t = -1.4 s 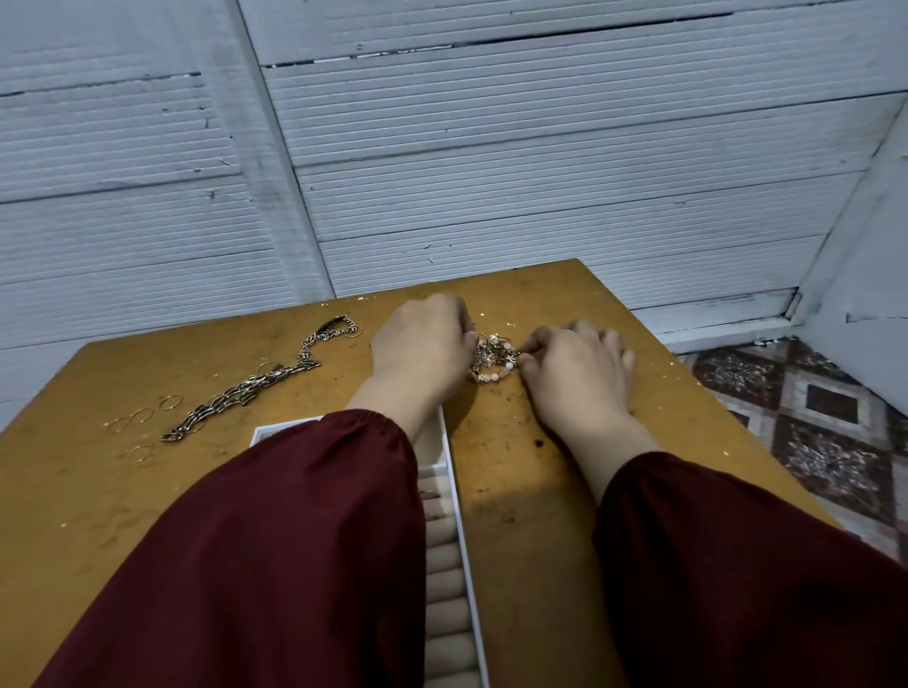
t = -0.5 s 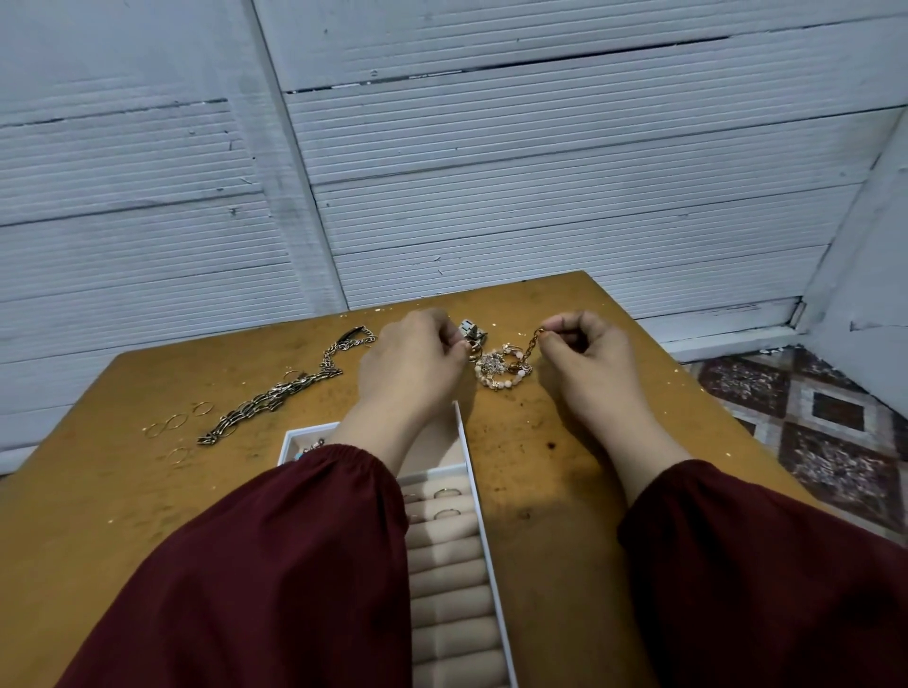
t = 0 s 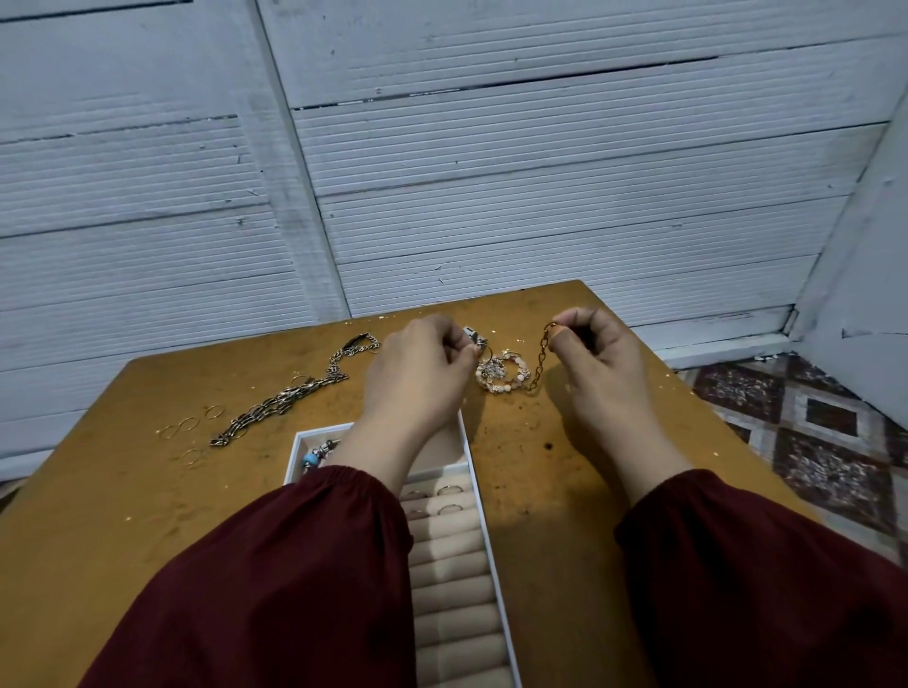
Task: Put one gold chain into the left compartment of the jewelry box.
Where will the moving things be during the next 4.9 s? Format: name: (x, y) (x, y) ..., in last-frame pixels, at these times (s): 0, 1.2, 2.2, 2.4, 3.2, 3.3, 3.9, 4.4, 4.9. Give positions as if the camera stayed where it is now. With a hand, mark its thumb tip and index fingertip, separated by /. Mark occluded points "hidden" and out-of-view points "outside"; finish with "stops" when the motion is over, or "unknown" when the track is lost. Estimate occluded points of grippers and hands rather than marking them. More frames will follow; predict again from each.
gold link chain: (542, 359) (520, 470) (491, 531) (495, 529) (504, 541) (504, 542) (492, 540) (333, 597) (222, 579)
thin gold ring: hidden (402, 487) (413, 539) (414, 541) (417, 547) (419, 546) (410, 554) hidden hidden
left hand: (474, 339)/(471, 350) (389, 476)/(390, 489) (408, 518)/(405, 506) (408, 517)/(406, 499) (411, 521)/(415, 505) (408, 521)/(416, 506) (297, 528)/(308, 512) (227, 585)/(220, 531) (233, 577)/(221, 522)
right hand: (547, 329)/(549, 324) (534, 400)/(529, 388) (503, 465)/(503, 466) (508, 469)/(507, 466) (515, 470)/(513, 468) (515, 470)/(516, 470) (499, 451)/(499, 452) (344, 457)/(334, 466) (237, 465)/(211, 472)

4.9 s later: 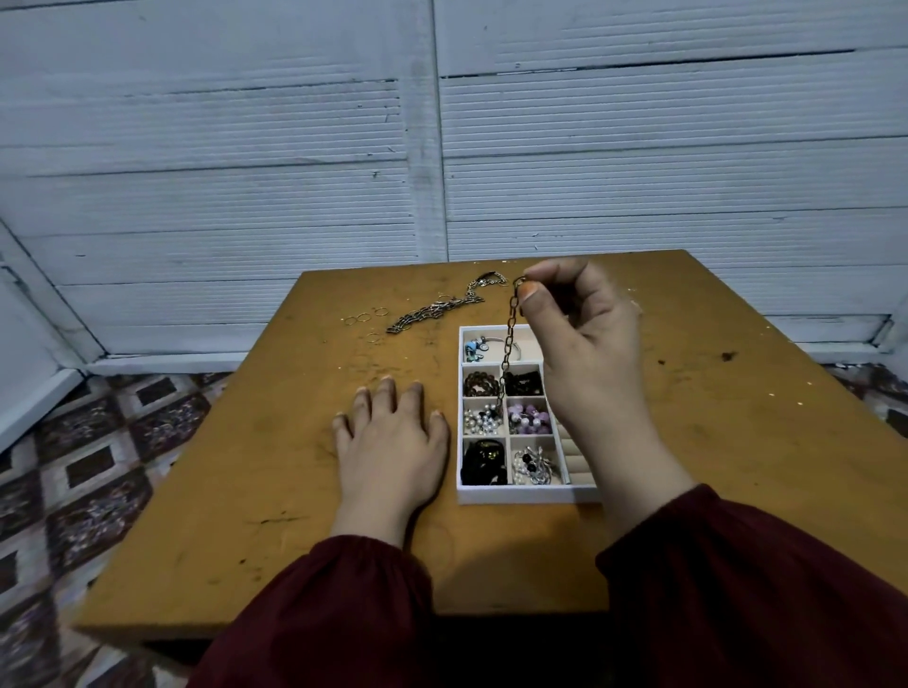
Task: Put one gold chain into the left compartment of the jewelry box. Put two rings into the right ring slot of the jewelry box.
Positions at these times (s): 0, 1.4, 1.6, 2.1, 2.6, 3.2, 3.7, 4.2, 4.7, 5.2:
gold link chain: (508, 349) (479, 413) (474, 417) stops
left hand: (435, 403)/(415, 373) (435, 403)/(415, 374) (434, 403)/(415, 374) (436, 402)/(415, 374) (410, 376)/(397, 356) (338, 326)/(334, 315) (345, 309)/(343, 308) (349, 316)/(344, 315) (352, 317)/(343, 314) (344, 311)/(352, 310)
right hand: (520, 286)/(522, 278) (477, 385)/(474, 387) (474, 395)/(471, 395) (494, 384)/(478, 378) (437, 345)/(425, 333) (369, 318)/(366, 311) (363, 323)/(364, 321) (365, 329)/(368, 322) (365, 326)/(361, 319) (374, 316)/(363, 319)

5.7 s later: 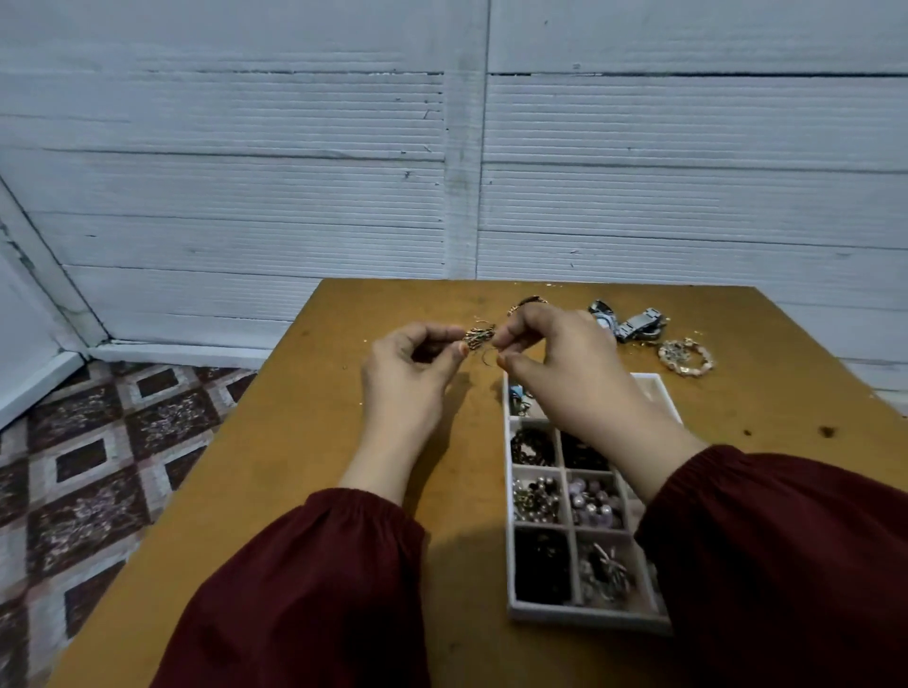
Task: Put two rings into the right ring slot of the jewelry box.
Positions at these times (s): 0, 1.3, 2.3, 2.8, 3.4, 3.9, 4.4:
thin gold ring: (470, 342) (667, 450) (663, 447) (667, 449) (671, 464) (670, 494) (673, 503)
thin gold ring: (491, 356) (696, 465) (684, 484) (685, 484) (692, 485) stops
left hand: (465, 348)/(467, 334) (642, 443)/(672, 435) (635, 438)/(665, 430) (640, 440)/(669, 434) (643, 451)/(675, 449) (648, 477)/(678, 478) (647, 486)/(684, 486)
right hand: (494, 349)/(495, 348) (694, 457)/(708, 463) (699, 470)/(683, 475) (702, 471)/(679, 475) (739, 466)/(724, 453) (732, 496)/(724, 439) (732, 497)/(723, 441)

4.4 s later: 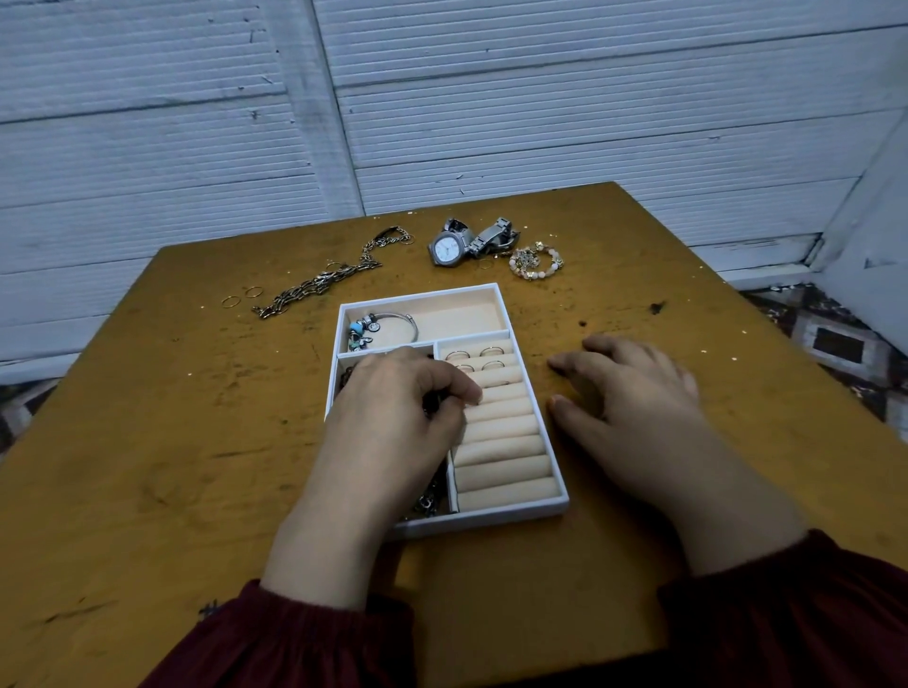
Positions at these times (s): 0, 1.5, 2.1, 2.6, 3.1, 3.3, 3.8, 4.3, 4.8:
left hand: (454, 394)/(485, 386) (456, 364)/(477, 348) (248, 314)/(250, 290) (189, 317)/(198, 289) (195, 285)/(204, 275) (204, 284)/(212, 274) stops
right hand: (543, 386)/(543, 336) (545, 343)/(533, 321) (302, 305)/(302, 283) (259, 290)/(245, 272) (237, 277)/(234, 264) (241, 283)/(239, 275) (249, 288)/(254, 278) (248, 290)/(249, 278) (253, 291)/(246, 280)

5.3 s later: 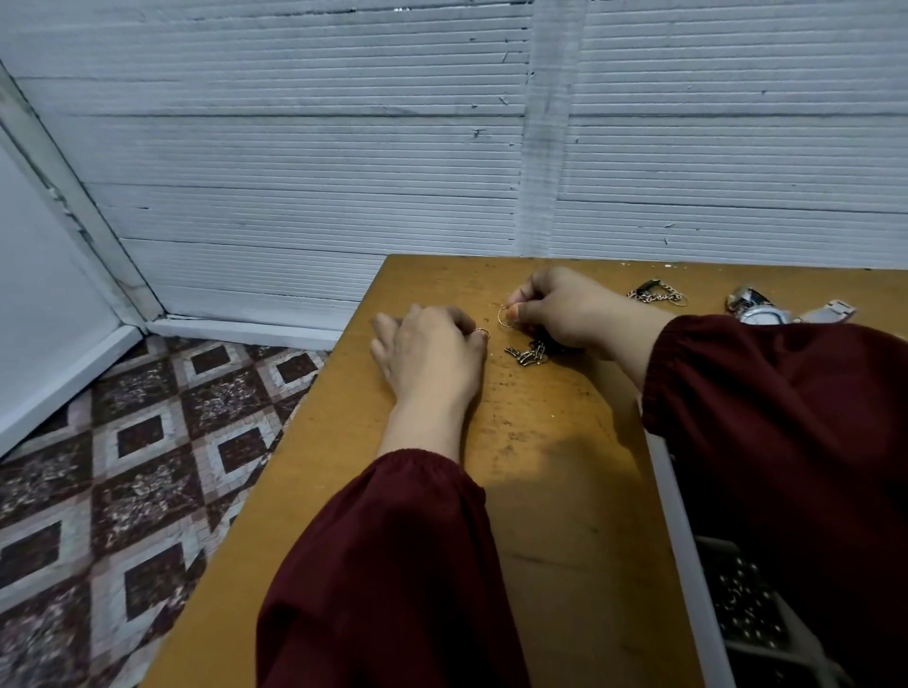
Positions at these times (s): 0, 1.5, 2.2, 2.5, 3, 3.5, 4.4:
thin gold ring: (481, 333) (493, 337) (841, 406) outside outside outside outside
thin gold ring: (506, 315) (542, 307) outside outside outside outside outside
left hand: (482, 319)/(471, 319) (485, 321)/(500, 309) (852, 424)/(860, 388) outside outside outside outside
right hand: (507, 314)/(508, 315) (543, 295)/(547, 300) outside outside outside outside outside

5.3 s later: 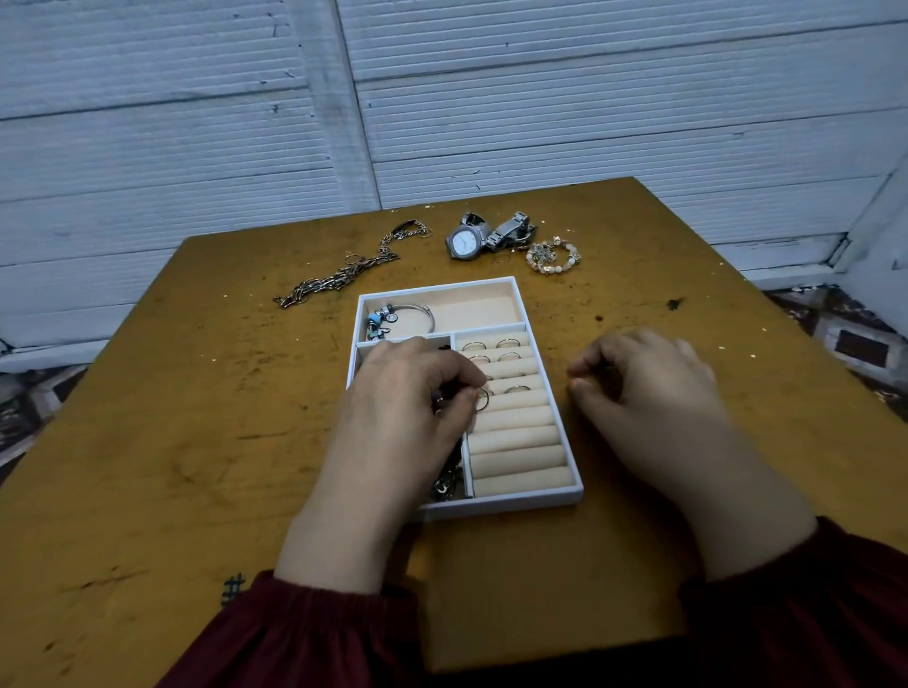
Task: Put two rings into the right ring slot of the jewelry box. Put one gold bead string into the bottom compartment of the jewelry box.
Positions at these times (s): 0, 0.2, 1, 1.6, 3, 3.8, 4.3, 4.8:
gold and pearl bead bracelet: (553, 257) (553, 257) (553, 257) (553, 257) (553, 257) (588, 236) (627, 194) (662, 198)
left hand: (478, 388)/(491, 376) (480, 391)/(492, 381) (482, 400)/(498, 392) (490, 382)/(494, 381) (516, 237)/(528, 233) (520, 237)/(537, 235) (546, 233)/(559, 232) (618, 253)/(621, 244)
right hand: (569, 375)/(566, 363) (567, 378)/(562, 340) (557, 377)/(553, 327) (558, 375)/(553, 327) (579, 258)/(556, 244) (606, 205)/(594, 212) (653, 174)/(649, 166) (691, 174)/(690, 165)

